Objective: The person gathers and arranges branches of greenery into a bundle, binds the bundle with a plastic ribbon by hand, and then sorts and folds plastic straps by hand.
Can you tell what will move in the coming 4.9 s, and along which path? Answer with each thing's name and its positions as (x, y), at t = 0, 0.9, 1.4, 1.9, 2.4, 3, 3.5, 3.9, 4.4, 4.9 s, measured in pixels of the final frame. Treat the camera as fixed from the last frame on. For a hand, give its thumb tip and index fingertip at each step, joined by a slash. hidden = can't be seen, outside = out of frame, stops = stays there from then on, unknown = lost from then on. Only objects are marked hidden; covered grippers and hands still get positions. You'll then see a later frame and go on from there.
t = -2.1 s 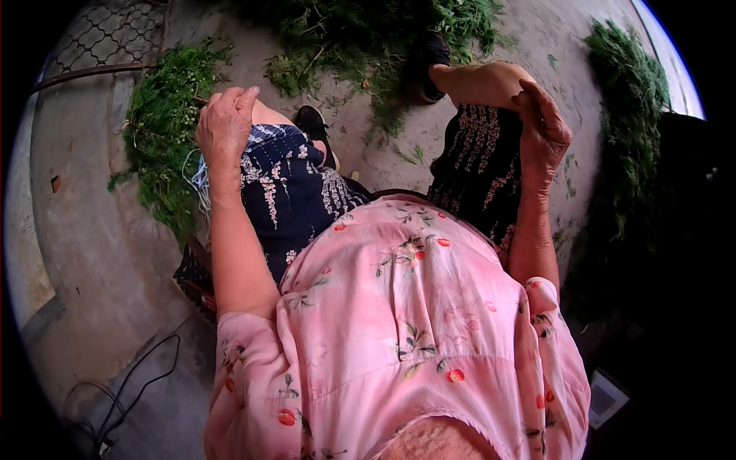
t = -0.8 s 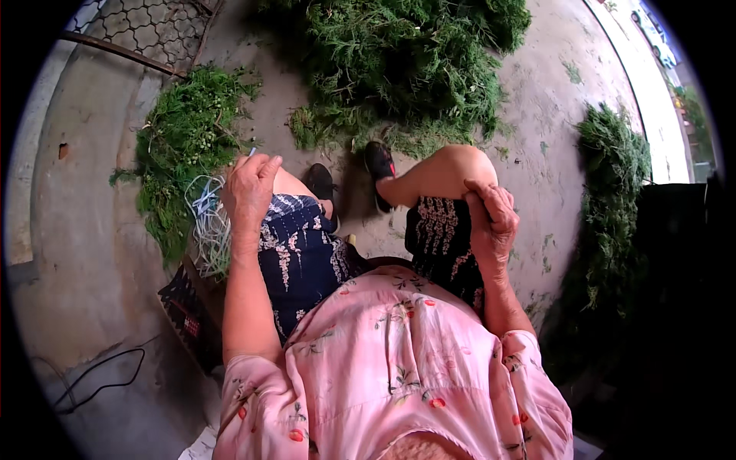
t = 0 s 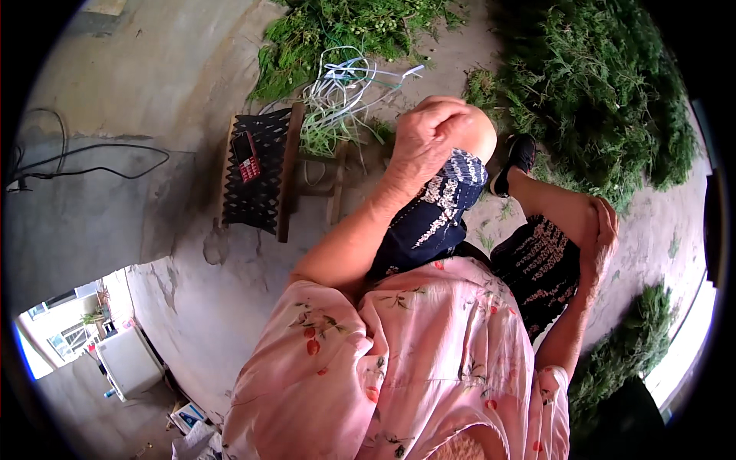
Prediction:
long white plastic strap: (397, 83) (397, 83) (397, 83) (397, 83) (392, 87) (402, 90) (442, 92) (467, 111) (504, 102) (510, 124)
left hand: (469, 120)/(467, 108) (371, 191)/(365, 187) (377, 157)/(364, 142) (380, 149)/(376, 146) (377, 130)/(372, 126) (416, 130)/(421, 131) (490, 156)/(481, 154) (572, 215)/(565, 191) (410, 149)/(406, 142) (404, 124)/(409, 127)
right hand: (595, 210)/(595, 198) (574, 175)/(573, 164) (589, 187)/(590, 177) (595, 189)/(596, 182) (587, 187)/(587, 176) (581, 181)/(582, 171) (576, 174)/(578, 163) (517, 133)/(511, 114) (572, 115)/(557, 112) (637, 146)/(616, 131)

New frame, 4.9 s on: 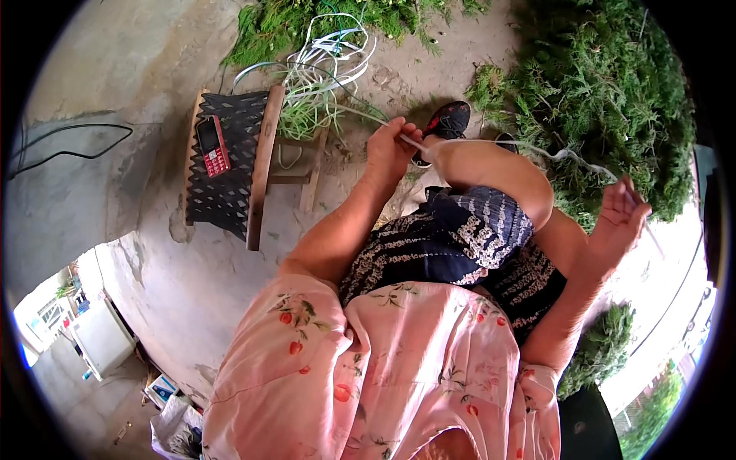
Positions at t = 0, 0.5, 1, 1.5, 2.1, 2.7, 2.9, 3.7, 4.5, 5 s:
long white plastic strap: (517, 143) (500, 157) (512, 140) (499, 131) (503, 132) (516, 133) (548, 135) (439, 84) (460, 66) (506, 43)
knotted white plastic strap: hidden hidden (322, 103) (330, 114) (286, 102) (324, 74) (344, 78) (395, 72) (408, 64) (354, 58)
left hand: (397, 120)/(402, 124) (332, 130)/(336, 130) (328, 109)/(335, 111) (329, 144)/(336, 148) (306, 109)/(305, 101) (359, 112)/(352, 96) (384, 117)/(374, 101) (414, 121)/(409, 100) (389, 98)/(385, 92) (358, 104)/(355, 106)
right hand: (646, 209)/(630, 185) (669, 274)/(667, 248) (660, 223)/(653, 205) (654, 204)/(645, 187) (648, 190)/(638, 172) (630, 161)/(617, 150) (519, 128)/(512, 117) (412, 93)/(415, 102) (476, 68)/(469, 73) (520, 71)/(510, 66)

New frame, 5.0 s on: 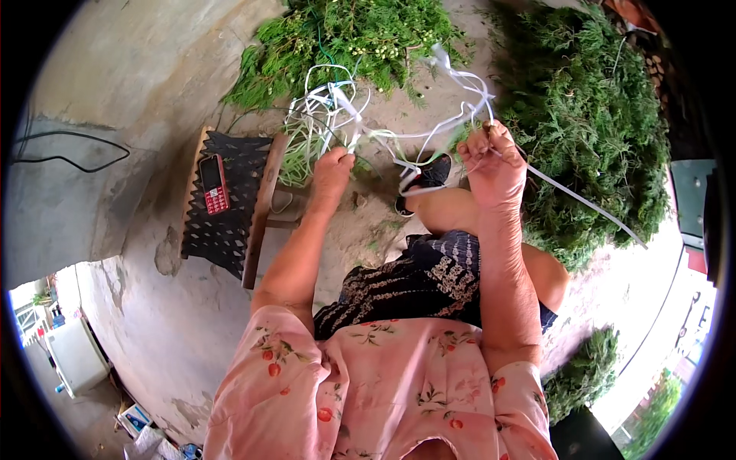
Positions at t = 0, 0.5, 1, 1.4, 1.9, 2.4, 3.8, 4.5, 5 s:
long white plastic strap: (485, 101) (485, 104) (504, 119) (470, 114) (471, 125) (465, 113) (467, 110) (473, 107) (470, 101)
knotted white plastic strap: (348, 113) (304, 73) (233, 35) outside (198, 43) (195, 61) (227, 122) (242, 142) (245, 154)
green plastic strap: (374, 140) (318, 103) (257, 78) (236, 36) (212, 88) (211, 101) (224, 142) (230, 152) (240, 177)
left hand: (350, 157)/(347, 159) (308, 83)/(307, 80) (222, 31)/(222, 28) outside (198, 38)/(217, 30) (202, 57)/(215, 50) (194, 108)/(206, 101) (186, 113)/(199, 104) (192, 112)/(206, 102)
right hand: (496, 131)/(487, 126) (493, 132)/(486, 131) (503, 131)/(495, 130) (480, 132)/(472, 136) (472, 135)/(467, 136) (469, 133)/(466, 133) (467, 127)/(464, 123) (470, 130)/(468, 125) (466, 125)/(466, 119)

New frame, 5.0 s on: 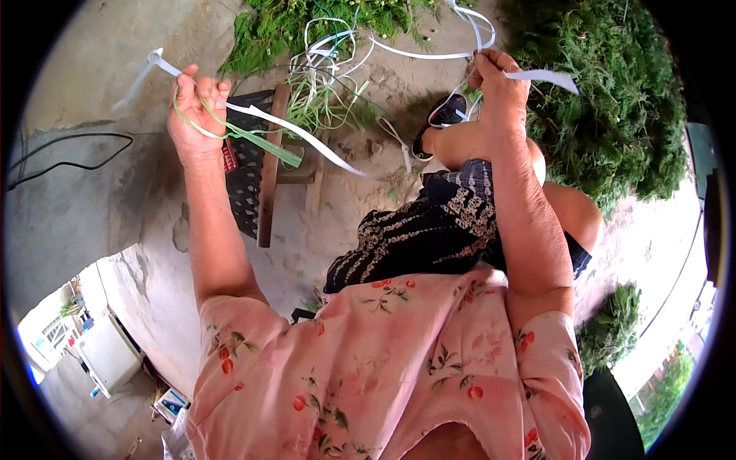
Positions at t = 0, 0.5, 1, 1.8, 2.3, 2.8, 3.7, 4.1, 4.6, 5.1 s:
long white plastic strap: (477, 40) (468, 38) outside (321, 48) stops
knotted white plastic strap: (241, 109) (215, 94) (230, 117) (223, 142) (380, 64) (488, 64) (650, 113) (636, 143) (633, 130) (626, 139)
green plastic strap: (239, 133) (252, 144) (264, 168) (254, 202) (355, 133) (402, 119) hidden hidden hidden hidden
left hand: (180, 78)/(194, 66) (209, 89)/(228, 83) (246, 128)/(262, 122) (235, 159)/(253, 155) (376, 93)/(381, 94) (399, 84)/(415, 55) (432, 75)/(441, 56) (633, 145)/(639, 125) (640, 135)/(635, 134) (642, 135)/(635, 135)
right hand: (476, 58)/(475, 52) (461, 55)/(456, 51) outside (358, 1)/outside (369, 40)/(372, 35) (556, 57)/(544, 53) (665, 166)/(661, 150) (646, 157)/(638, 147) (640, 166)/(653, 163) (629, 159)/(631, 155)

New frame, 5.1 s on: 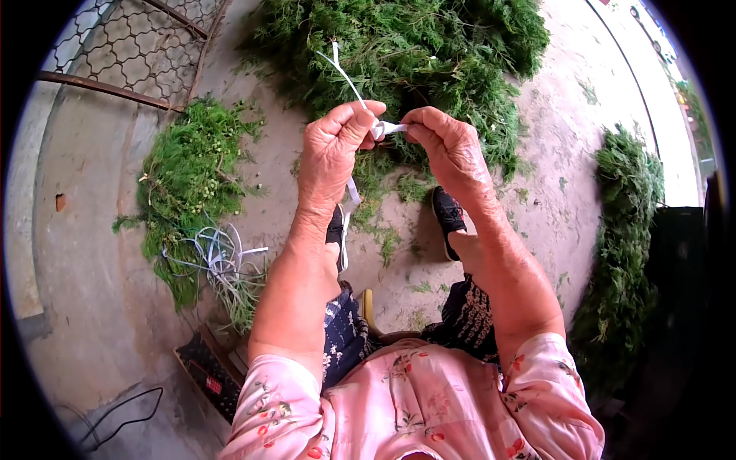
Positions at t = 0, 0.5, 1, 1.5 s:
left hand: (372, 110)/(383, 110) (374, 128)/(360, 115) (366, 124)/(360, 102) (361, 124)/(357, 111)
right hand: (412, 130)/(410, 123) (404, 136)/(396, 141) (402, 132)/(394, 130) (401, 128)/(395, 120)

